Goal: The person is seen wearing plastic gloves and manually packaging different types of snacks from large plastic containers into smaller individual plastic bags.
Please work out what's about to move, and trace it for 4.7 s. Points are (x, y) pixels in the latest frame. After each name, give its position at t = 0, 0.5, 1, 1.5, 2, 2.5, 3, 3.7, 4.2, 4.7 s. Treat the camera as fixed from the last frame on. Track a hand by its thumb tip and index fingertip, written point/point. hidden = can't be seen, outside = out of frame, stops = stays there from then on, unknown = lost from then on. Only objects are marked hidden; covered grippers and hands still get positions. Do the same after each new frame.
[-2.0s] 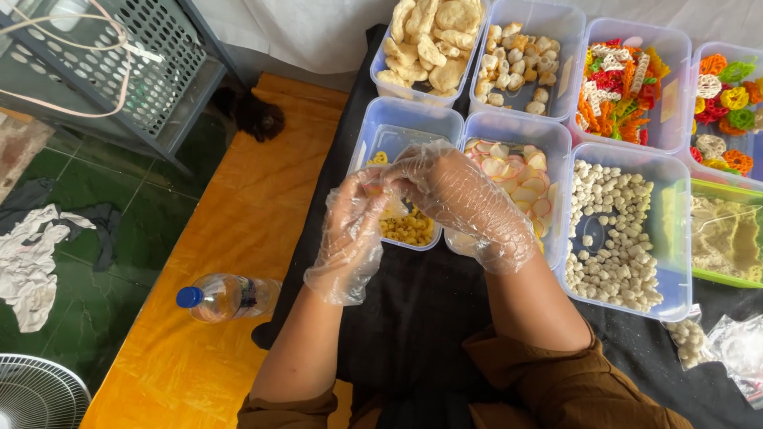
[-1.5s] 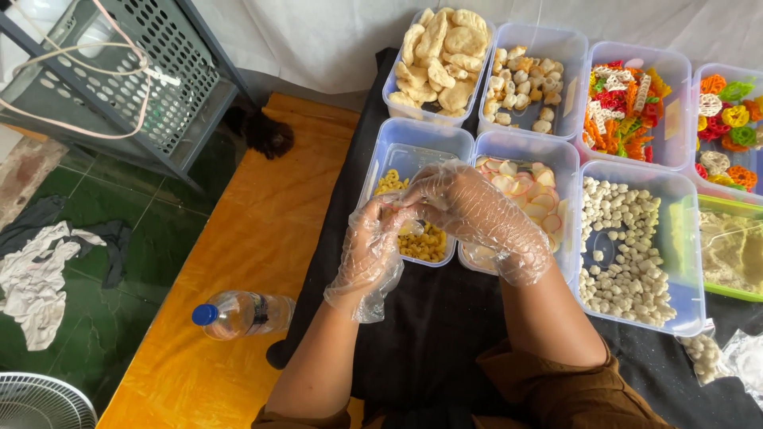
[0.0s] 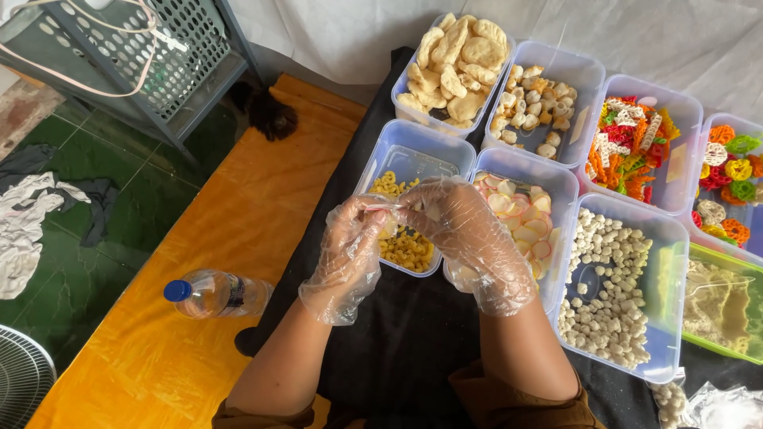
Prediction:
small zip bag of yellow macaroni: (390, 223) (382, 220) (380, 219) (376, 221) (376, 221) (375, 221) (375, 219) (451, 345) (615, 388) (615, 388)
left hand: (391, 203)/(395, 203) (377, 194)/(385, 193) (381, 193)/(384, 193) (381, 196)/(380, 195) (372, 199)/(375, 196) (380, 199)/(386, 202) (364, 210)/(373, 202) (503, 379)/(508, 382) outside (643, 386)/(651, 388)
right hand: (400, 211)/(392, 204) (393, 205)/(390, 205) (388, 204)/(384, 204) (388, 208)/(389, 206) (383, 203)/(378, 200) (379, 202)/(383, 203) (384, 207)/(391, 216) (552, 373)/(545, 397) outside outside

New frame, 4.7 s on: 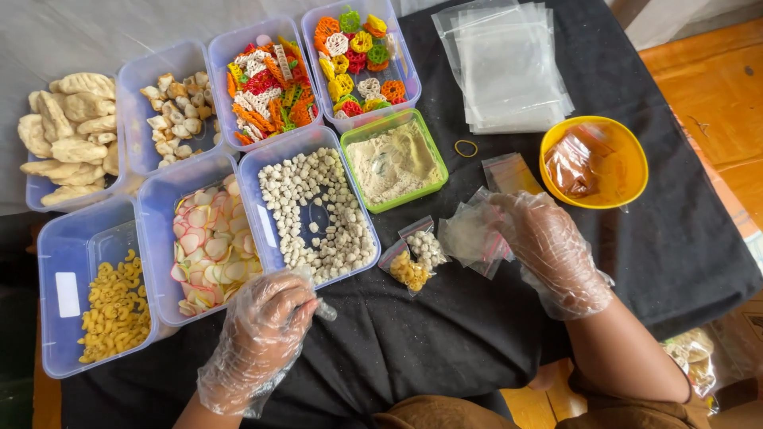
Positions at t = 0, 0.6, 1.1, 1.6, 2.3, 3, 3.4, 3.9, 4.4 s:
small clear zip bag for seasoning powder: hidden hidden hidden hidden hidden (478, 226) (480, 217) (478, 207) (297, 225)
left hand: (314, 295)/(307, 297) (327, 279)/(322, 273) (331, 282)/(328, 276) (331, 283)/(329, 276) (334, 282)/(331, 278) (335, 282)/(333, 276) (335, 282)/(332, 275) (326, 290)/(314, 270) (321, 245)/(306, 219)
right hand: (490, 215)/(491, 201) (503, 205)/(497, 193) (489, 217)/(489, 192) (535, 182)/(530, 165) (523, 191)/(505, 173) (492, 240)/(488, 208) (497, 216)/(493, 218) (486, 215)/(483, 224) (294, 233)/(296, 220)

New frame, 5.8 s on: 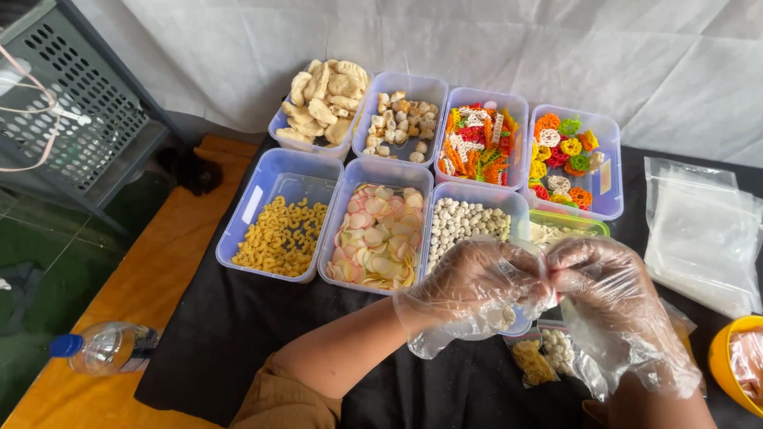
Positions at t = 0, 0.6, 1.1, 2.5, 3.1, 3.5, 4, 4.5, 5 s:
small clear zip bag for seasoning powder: (542, 286) (535, 274) (546, 267) (523, 257) (521, 290) (532, 291) (537, 282) (538, 290) (527, 299)
left hand: (537, 299)/(547, 277) (533, 270)/(540, 266) (546, 280)/(547, 264) (530, 270)/(525, 268) (528, 333)/(570, 262) (532, 318)/(562, 276) (519, 290)/(557, 258) (520, 295)/(563, 260) (538, 289)/(538, 272)
right hand: (551, 280)/(551, 276) (536, 276)/(544, 258) (531, 264)/(544, 254) (529, 259)/(534, 251) (545, 301)/(526, 289) (555, 304)/(537, 294) (550, 303)/(563, 272) (543, 290)/(525, 278) (552, 314)/(524, 292)

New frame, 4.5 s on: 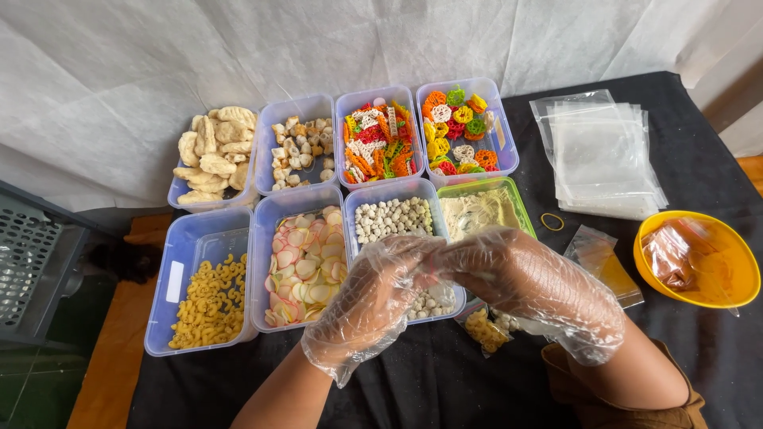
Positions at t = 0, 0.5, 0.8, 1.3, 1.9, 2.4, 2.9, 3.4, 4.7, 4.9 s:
small clear zip bag for seasoning powder: (432, 276) (433, 285) (421, 251) (434, 253) (434, 252) (434, 253) (435, 254) (437, 254) (444, 260) (443, 260)
small clear plastic spoon: hidden hidden (476, 226) (490, 214) (485, 217) (474, 218) (492, 216) (502, 215) (494, 214) (485, 222)
left hand: (425, 284)/(446, 239) (440, 272)/(439, 255) (420, 238)/(411, 208) (425, 236)/(419, 215) (427, 236)/(421, 219) (426, 236)/(419, 218) (428, 239)/(421, 219) (429, 239)/(424, 219) (449, 262)/(443, 227) (449, 263)/(440, 227)
right hand: (430, 277)/(411, 272) (456, 293)/(428, 280) (518, 189)/(508, 181) (508, 189)/(507, 200) (494, 198)/(495, 204) (489, 211)/(482, 212) (511, 215)/(503, 215) (531, 209)/(532, 216) (533, 202)/(527, 208) (519, 207)/(517, 214)

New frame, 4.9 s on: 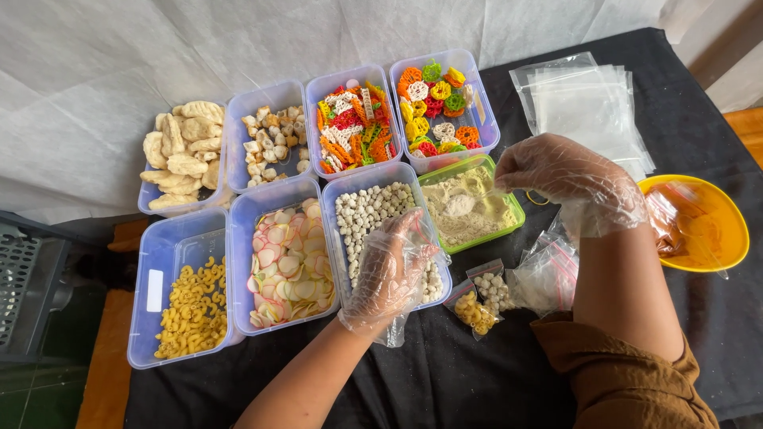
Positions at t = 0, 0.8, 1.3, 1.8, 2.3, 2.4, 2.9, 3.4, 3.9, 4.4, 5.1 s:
small clear zip bag for seasoning powder: (426, 245) (426, 238) (396, 232) (409, 234) (415, 222) (415, 222) (406, 234) (485, 260) (472, 262) stops
small clear plastic spoon: (467, 203) (426, 220) (472, 182) hidden hidden hidden hidden hidden hidden hidden hidden
large clear plastic pouch: (558, 99) (558, 99) (558, 99) (558, 99) (558, 99) (558, 99) (558, 99) (558, 99) (558, 99) (563, 110) (448, 215)
left hand: (433, 248)/(421, 211) (430, 242)/(417, 205) (367, 205)/(401, 195) (383, 209)/(410, 200) (416, 227)/(413, 200) (397, 222)/(399, 203) (395, 213)/(396, 219) (397, 216)/(420, 241) (397, 243)/(405, 219) (387, 247)/(410, 230) (378, 230)/(380, 225)
right hand: (501, 185)/(500, 191) (459, 212)/(443, 215) (486, 175)/(483, 170) (407, 222)/(407, 210) (425, 202)/(425, 196) (424, 206)/(422, 198) (410, 222)/(410, 218) (477, 251)/(488, 245) (567, 152)/(602, 100) (607, 140)/(583, 123) (608, 176)/(567, 171)

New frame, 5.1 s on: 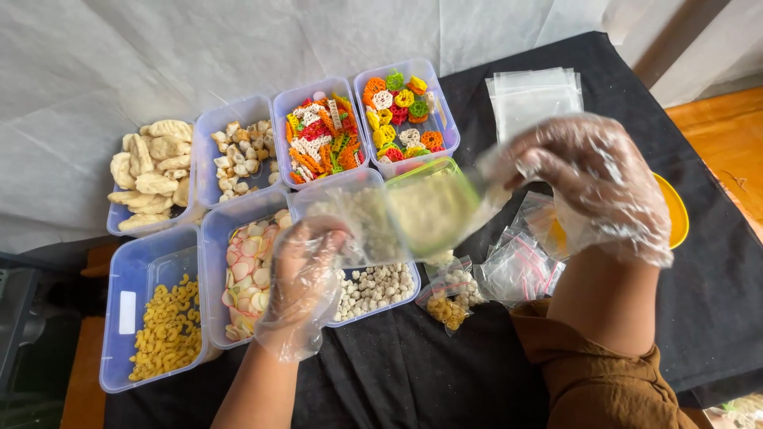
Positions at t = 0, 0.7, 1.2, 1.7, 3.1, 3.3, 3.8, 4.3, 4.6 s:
large clear plastic pouch: (399, 214) (241, 153) (248, 155) (261, 159) (271, 158) (271, 158) (279, 158) (208, 135) (254, 185)
left hand: (340, 234)/(341, 230) (173, 228)/(171, 229) (183, 231)/(183, 225) (189, 230)/(188, 223) (197, 228)/(197, 222) (200, 228)/(200, 221) (214, 222)/(214, 212) (142, 234)/(146, 195) (193, 272)/(220, 207)
right hand: (530, 169)/(498, 167) (560, 149)/(550, 149) (535, 163)/(523, 140) (512, 165)/(522, 135) (506, 177)/(517, 129) (497, 170)/(517, 131) (521, 170)/(512, 152) (456, 209)/(455, 161) (222, 290)/(225, 250)

